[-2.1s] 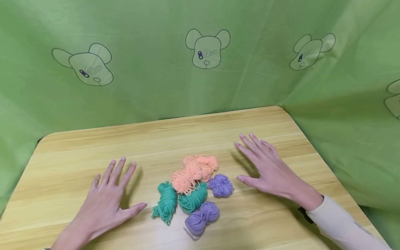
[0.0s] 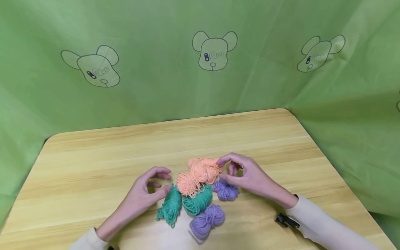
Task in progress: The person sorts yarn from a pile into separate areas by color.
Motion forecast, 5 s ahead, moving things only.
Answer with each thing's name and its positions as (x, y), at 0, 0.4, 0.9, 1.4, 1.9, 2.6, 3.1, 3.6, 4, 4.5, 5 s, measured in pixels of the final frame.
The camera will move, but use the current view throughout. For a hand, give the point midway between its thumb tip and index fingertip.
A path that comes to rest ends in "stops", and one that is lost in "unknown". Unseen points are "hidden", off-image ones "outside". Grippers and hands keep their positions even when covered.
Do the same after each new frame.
bow-shaped peach yarn bundle: (192, 179) (192, 179) (192, 178) (191, 178) (191, 179) (189, 174) (182, 166) (180, 159) (177, 152) (173, 140) (173, 135)
left hand: (182, 178) (187, 180) (190, 180) (192, 180) (191, 182) (188, 177) (182, 168) (179, 162) (177, 155) (174, 144) (174, 139)
right hand: (229, 170) (226, 171) (222, 172) (218, 173) stops

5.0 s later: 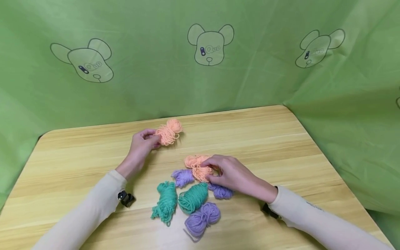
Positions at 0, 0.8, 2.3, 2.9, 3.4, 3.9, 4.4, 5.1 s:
bow-shaped peach yarn bundle: (169, 132) (168, 126) (170, 123) stops
left hand: (170, 136) (169, 128) (166, 129) (172, 137) (180, 146) (190, 156) (197, 158) (199, 162)

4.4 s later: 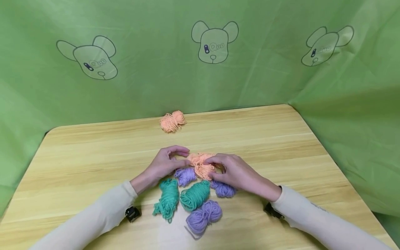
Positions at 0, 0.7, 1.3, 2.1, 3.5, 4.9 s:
small peach yarn bundle: (204, 170) (204, 171) (204, 172) (206, 167) (205, 142) (198, 125)
right hand: (217, 168) (216, 171) (218, 173) (219, 168) (218, 141) (211, 124)

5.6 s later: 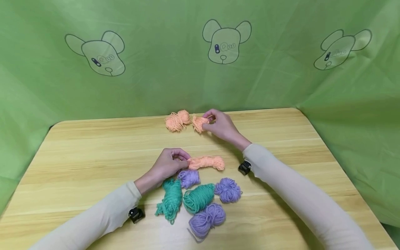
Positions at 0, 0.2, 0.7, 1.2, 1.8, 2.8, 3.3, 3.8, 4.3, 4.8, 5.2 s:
right hand: (213, 123) (211, 122) (211, 120) (210, 119) (214, 115) (221, 124) (224, 135) (228, 148) (230, 162) (233, 180) (235, 185)

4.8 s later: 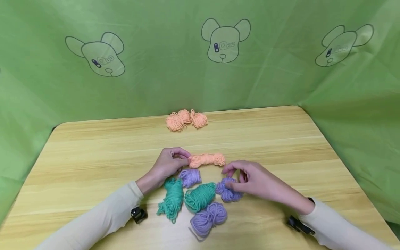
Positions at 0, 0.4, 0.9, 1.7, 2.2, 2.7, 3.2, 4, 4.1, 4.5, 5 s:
long peach yarn skein: (207, 160) (206, 159) (201, 157) (196, 149) (192, 144) (189, 136) (184, 131) stops
left hand: (201, 159) (199, 159) (195, 157) (190, 150) (188, 145) (184, 139) (179, 134) (176, 134) stops
right hand: (234, 179) (235, 184) (237, 189) stops

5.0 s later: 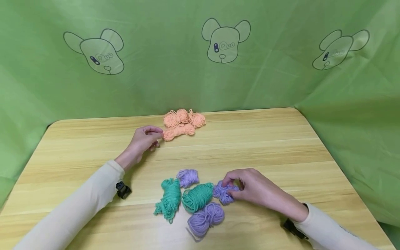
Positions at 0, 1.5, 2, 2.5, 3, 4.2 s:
left hand: (174, 133) (171, 140) (178, 150) (185, 162) (191, 169) (196, 176)

